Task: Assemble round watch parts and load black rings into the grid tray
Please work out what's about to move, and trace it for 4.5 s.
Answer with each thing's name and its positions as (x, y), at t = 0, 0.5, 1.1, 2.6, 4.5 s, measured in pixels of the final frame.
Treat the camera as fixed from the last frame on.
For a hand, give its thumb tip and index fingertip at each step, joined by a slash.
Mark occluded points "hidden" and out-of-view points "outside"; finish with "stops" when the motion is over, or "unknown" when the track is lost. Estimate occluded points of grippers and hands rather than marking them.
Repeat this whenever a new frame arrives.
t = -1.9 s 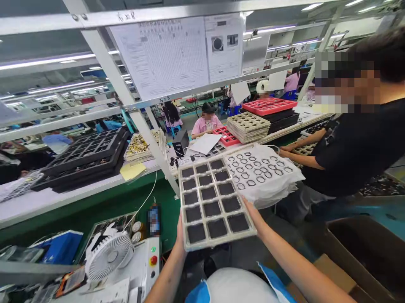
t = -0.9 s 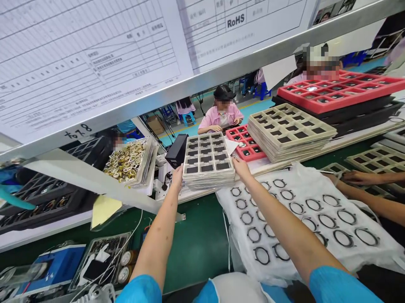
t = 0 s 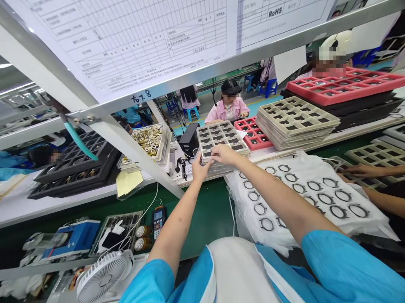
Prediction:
clear plastic grid tray: (221, 140) (223, 140) (224, 122) (211, 222) (211, 229)
small white desk fan: (104, 277) (104, 277) (104, 277) (104, 277) (116, 277)
left hand: (213, 161)/(203, 150) (214, 161)/(202, 152) (203, 162)/(200, 154) (209, 253)/(208, 237) (119, 273)/(107, 275)
right hand: (211, 158)/(212, 159) (211, 156)/(216, 159) (212, 148)/(218, 148) (260, 246)/(261, 249) unknown

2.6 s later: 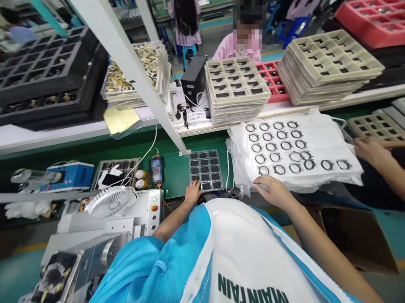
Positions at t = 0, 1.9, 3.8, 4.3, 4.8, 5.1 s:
small white desk fan: (111, 203) (124, 202) (119, 206) stops
left hand: (201, 192)/(201, 182) (123, 203)/(111, 204) unknown

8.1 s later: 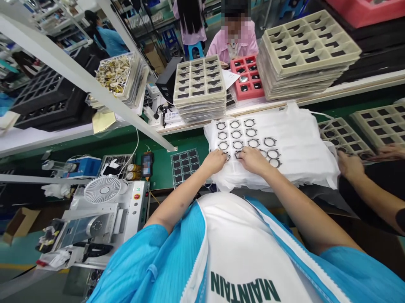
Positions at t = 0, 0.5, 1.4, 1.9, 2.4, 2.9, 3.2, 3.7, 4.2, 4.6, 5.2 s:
black watch case ring: (226, 156) (200, 154) (164, 158) (166, 158) (215, 160) (227, 165) (212, 163) (184, 172) (192, 165) (194, 169) (189, 169)
black watch case ring: (239, 154) (211, 151) (159, 148) (169, 149) (243, 162) (244, 162) (236, 157) (209, 165) (202, 155) (197, 163) (198, 171)
left hand: (226, 161)/(224, 161) (198, 158)/(199, 161) (164, 160)/(165, 163) (165, 160)/(166, 163) (213, 165)/(213, 166) (225, 170)/(224, 171) (212, 170)/(209, 169) (187, 163)/(187, 173) (187, 157)/(189, 168) (190, 161)/(190, 167) (183, 173)/(183, 167)
right hand: (239, 159)/(239, 159) (211, 154)/(213, 157) (156, 149)/(160, 152) (168, 151)/(169, 152) (240, 166)/(242, 169) (242, 167)/(241, 169) (232, 164)/(234, 167) (211, 171)/(209, 171) (203, 160)/(202, 161) (199, 172)/(199, 165) (197, 175)/(199, 173)

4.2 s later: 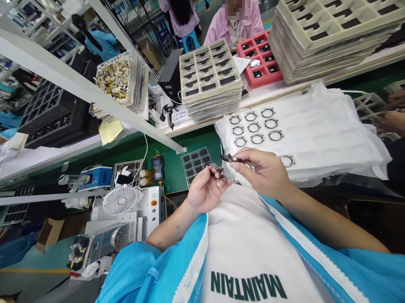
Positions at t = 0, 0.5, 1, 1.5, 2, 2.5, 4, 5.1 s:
black watch case ring: (216, 171) (220, 175) (222, 179) (219, 191) (218, 192) (215, 187) (206, 188) (209, 187)
black watch case ring: (228, 158) (225, 169) (230, 180) (225, 195) (222, 196) (220, 190) (206, 189) (210, 188)
left hand: (210, 162)/(213, 174) (213, 166)/(216, 174) (216, 186)/(211, 175) (213, 195)/(212, 193) (214, 197)/(211, 195) (212, 191)/(206, 182) (206, 187)/(204, 180) (211, 185)/(208, 179)
right hand: (233, 166)/(232, 166) (232, 180)/(234, 174) (232, 186)/(238, 185) (229, 204)/(232, 197) (227, 205)/(231, 198) (224, 200)/(227, 196) (217, 196)/(212, 200) (218, 192)/(220, 197)

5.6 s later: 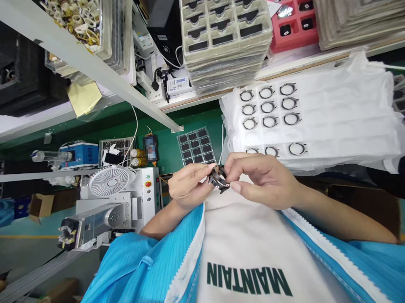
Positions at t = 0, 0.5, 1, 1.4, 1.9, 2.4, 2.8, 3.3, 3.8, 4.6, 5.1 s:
black watch case ring: (216, 177) (216, 176) (215, 179) (216, 181) (213, 186) (209, 187) (208, 166) (205, 164) (191, 173) (171, 171) (189, 214)
black watch case ring: (220, 180) (220, 179) (219, 183) (220, 186) (215, 191) (211, 191) (214, 169) (209, 161) (196, 171) hidden hidden
left hand: (217, 174)/(216, 168) (217, 173)/(216, 167) (217, 176)/(214, 171) (218, 179)/(214, 174) (216, 183)/(209, 177) (210, 184)/(205, 179) (208, 167)/(213, 159) (211, 170)/(206, 165) (194, 184)/(195, 175) (173, 173)/(178, 172) (193, 223)/(198, 214)
right hand: (230, 185)/(234, 192) (229, 183)/(233, 191) (227, 189)/(231, 196) (228, 191)/(230, 197) (228, 200)/(226, 208) (223, 203)/(220, 212) (218, 173)/(217, 172) (208, 170)/(211, 167) (194, 174)/(193, 167) (205, 169)/(211, 167) (203, 211)/(201, 206)

